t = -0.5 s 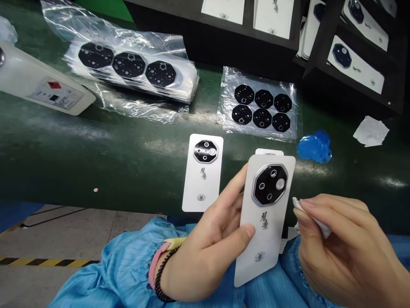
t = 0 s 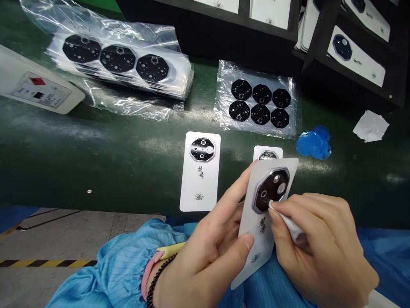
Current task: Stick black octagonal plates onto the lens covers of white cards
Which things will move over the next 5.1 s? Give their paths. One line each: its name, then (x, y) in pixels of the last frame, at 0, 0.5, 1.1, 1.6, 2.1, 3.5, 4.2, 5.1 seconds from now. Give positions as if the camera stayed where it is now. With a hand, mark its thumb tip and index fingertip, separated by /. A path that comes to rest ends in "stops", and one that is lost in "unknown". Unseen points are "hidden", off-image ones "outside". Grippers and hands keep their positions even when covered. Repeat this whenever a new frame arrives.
white card with black octagonal lens cover: (262, 224) (259, 224) (263, 235) (266, 241) (263, 232) (244, 190) (223, 164) (223, 164)
small white wiping cloth: (288, 222) (267, 207) (320, 234) (318, 232) (271, 212) hidden hidden hidden
left hand: (259, 237)/(263, 163) (253, 232)/(256, 164) (254, 227)/(254, 164) (256, 235)/(258, 170) (259, 243)/(272, 180) (238, 183)/(237, 146) (31, 164)/(73, 111) outside
right hand: (272, 209)/(267, 207) (270, 214)/(261, 214) (302, 229)/(290, 234) (309, 228)/(300, 232) (275, 209)/(267, 213) unknown

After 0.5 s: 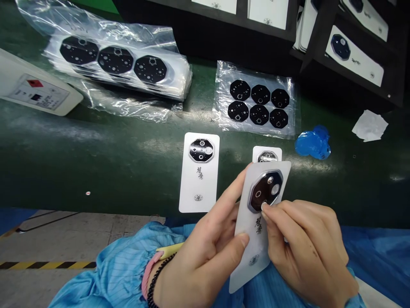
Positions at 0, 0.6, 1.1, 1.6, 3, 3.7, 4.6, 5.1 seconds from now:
white card with black octagonal lens cover: (258, 225) (262, 237) (265, 243) (262, 233) (243, 191) (222, 165) stops
small white wiping cloth: (266, 208) (320, 235) (317, 234) (271, 213) hidden hidden hidden outside
left hand: (252, 234)/(255, 165) (253, 229)/(253, 165) (255, 237)/(257, 171) (258, 244)/(271, 181) (237, 183)/(236, 147) (26, 167)/(69, 113) outside unknown
right hand: (269, 215)/(260, 215) (302, 230)/(289, 235) (308, 229)/(300, 233) (274, 210)/(266, 214) unknown

